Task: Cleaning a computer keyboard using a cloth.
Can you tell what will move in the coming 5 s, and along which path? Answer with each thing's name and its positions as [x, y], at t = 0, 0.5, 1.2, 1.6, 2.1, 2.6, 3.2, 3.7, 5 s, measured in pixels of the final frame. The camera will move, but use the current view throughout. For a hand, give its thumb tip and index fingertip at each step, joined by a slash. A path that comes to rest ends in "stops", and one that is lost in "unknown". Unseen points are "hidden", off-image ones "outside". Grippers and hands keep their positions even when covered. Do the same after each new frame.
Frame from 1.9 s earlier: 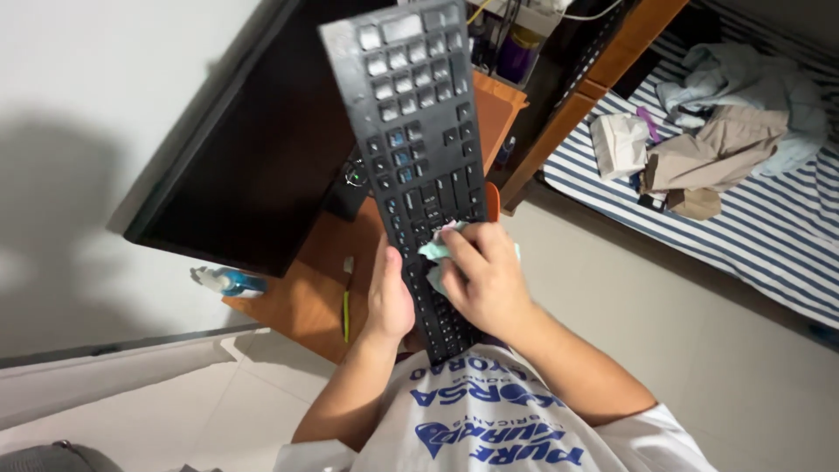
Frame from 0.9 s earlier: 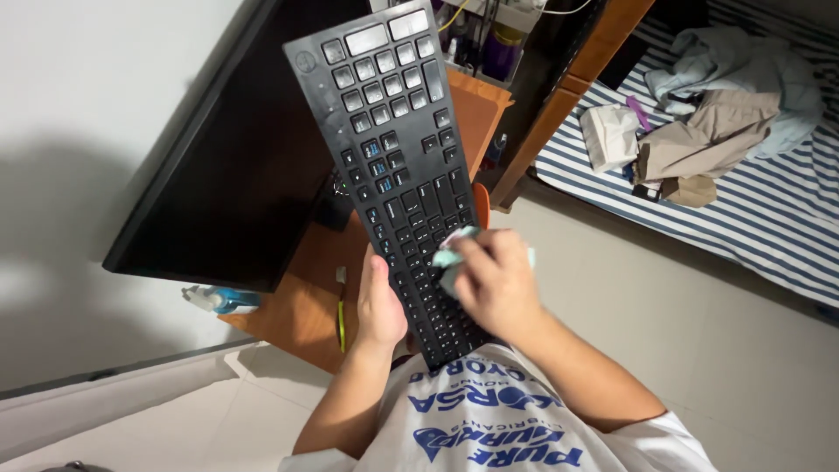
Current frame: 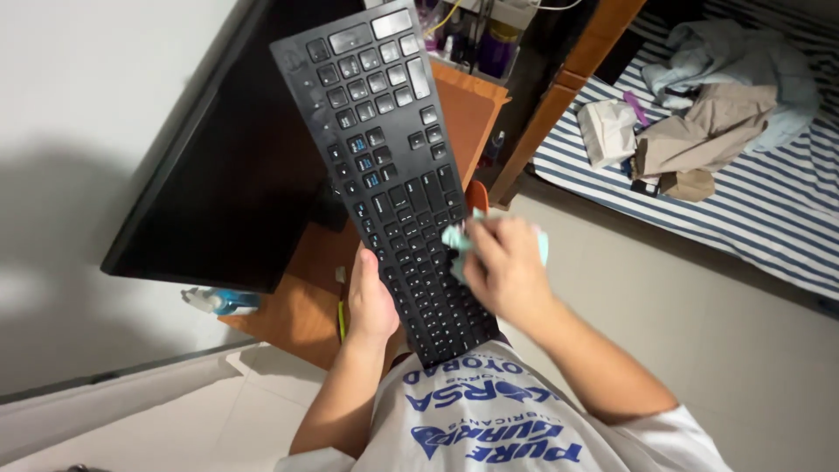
black computer keyboard: [396, 187] [397, 188] [404, 185] [410, 183] [407, 187] [397, 182] [388, 171] [403, 164] [441, 184]
mint green and pink cloth: [475, 244] [471, 254] [439, 276] [434, 277] [427, 284] [425, 282] [426, 276] [433, 271] [442, 284]
left hand: [363, 249]/[387, 217] [368, 254]/[407, 235] [375, 257]/[413, 236] [383, 265]/[414, 247] [388, 275]/[406, 252] [384, 273]/[400, 246] [374, 254]/[391, 227] [381, 245]/[401, 227] [399, 236]/[417, 229]
right hand: [472, 255]/[467, 227] [462, 265]/[457, 241] [423, 298]/[412, 275] [410, 303]/[398, 278] [405, 316]/[393, 290] [424, 299]/[408, 277] [415, 301]/[401, 280] [420, 293]/[408, 272] [432, 300]/[425, 277]

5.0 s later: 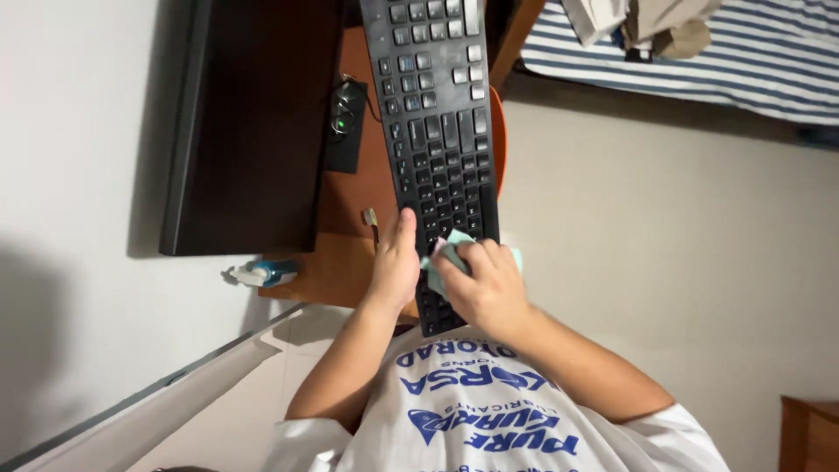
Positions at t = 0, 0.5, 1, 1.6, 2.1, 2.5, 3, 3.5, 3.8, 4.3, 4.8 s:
black computer keyboard: [438, 142] [420, 149] [436, 144] [430, 137] [434, 139] [430, 134] [428, 127] [428, 122] [427, 123] [423, 122] [438, 116]
mint green and pink cloth: [459, 257] [469, 243] [462, 270] [492, 255] [508, 215] [503, 233] [494, 238] [486, 238] [480, 243] [471, 247] [460, 250]
left hand: [404, 211]/[421, 196] [393, 220]/[413, 204] [408, 231]/[430, 217] [407, 232]/[421, 202] [404, 232]/[414, 205] [400, 225]/[413, 196] [400, 217]/[416, 190] [403, 213]/[413, 189] [399, 212]/[416, 190] [392, 208]/[419, 194] [408, 211]/[436, 200]
right hand: [452, 275]/[439, 255] [464, 259]/[455, 244] [440, 301]/[428, 286] [475, 278]/[466, 255] [500, 214]/[497, 202] [494, 237]/[491, 227] [482, 256]/[475, 242] [467, 256]/[460, 242] [462, 268]/[456, 252] [451, 274]/[444, 258] [435, 279]/[427, 263]

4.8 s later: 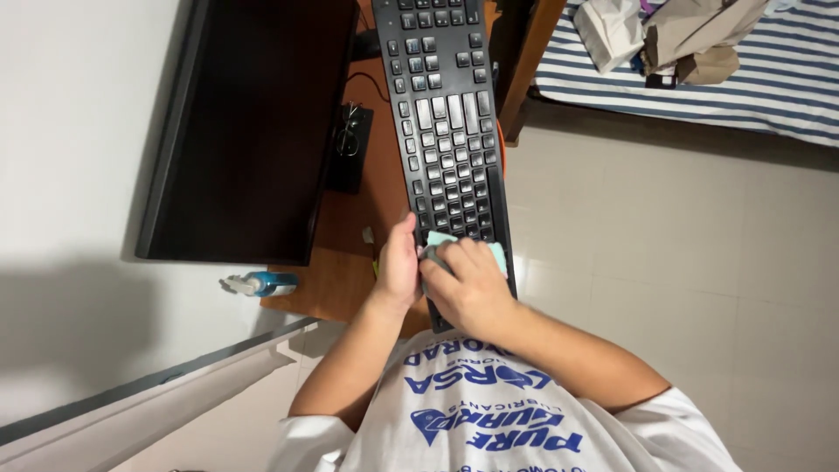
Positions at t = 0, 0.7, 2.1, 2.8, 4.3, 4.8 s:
black computer keyboard: [443, 126] [449, 108] [444, 105] [412, 96] [417, 110] [401, 109]
mint green and pink cloth: [456, 252] [455, 247] [460, 252] [482, 268] [491, 251] [489, 257]
left hand: [411, 216]/[438, 206] [419, 216]/[438, 203] [416, 207]/[433, 186] [401, 189]/[421, 166] [395, 203]/[415, 189] [385, 201]/[404, 185]
right hand: [431, 279]/[423, 262] [438, 274]/[428, 253] [440, 277]/[431, 254] [464, 296]/[455, 276] [485, 269]/[479, 250] [482, 274]/[477, 258]

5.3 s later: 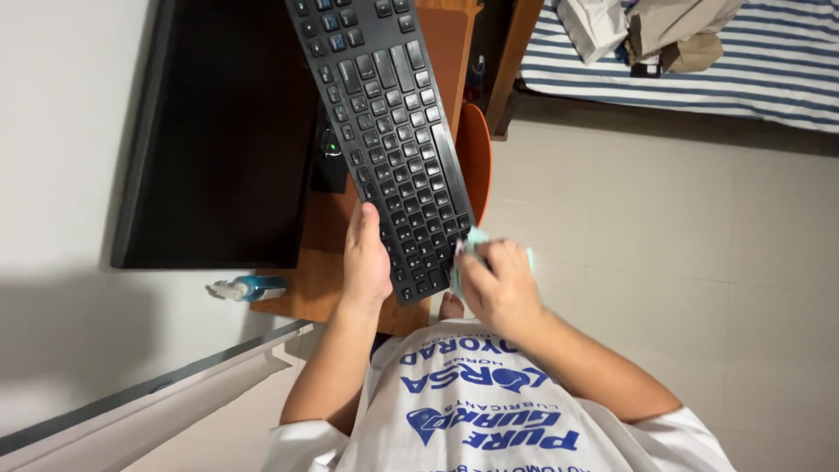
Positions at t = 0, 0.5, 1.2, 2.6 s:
black computer keyboard: [378, 105] [380, 111] [418, 132] [356, 154]
mint green and pink cloth: [475, 252] [488, 253] [431, 245] [438, 230]
yellow-green toothbrush: [352, 254] [352, 254] [352, 254] [437, 240]
left hand: [367, 204]/[385, 183] [367, 212]/[384, 189] [386, 230]/[398, 213] [333, 247]/[337, 230]
right hand: [467, 275]/[460, 257] [485, 258]/[479, 243] [424, 267]/[414, 255] [448, 243]/[445, 238]

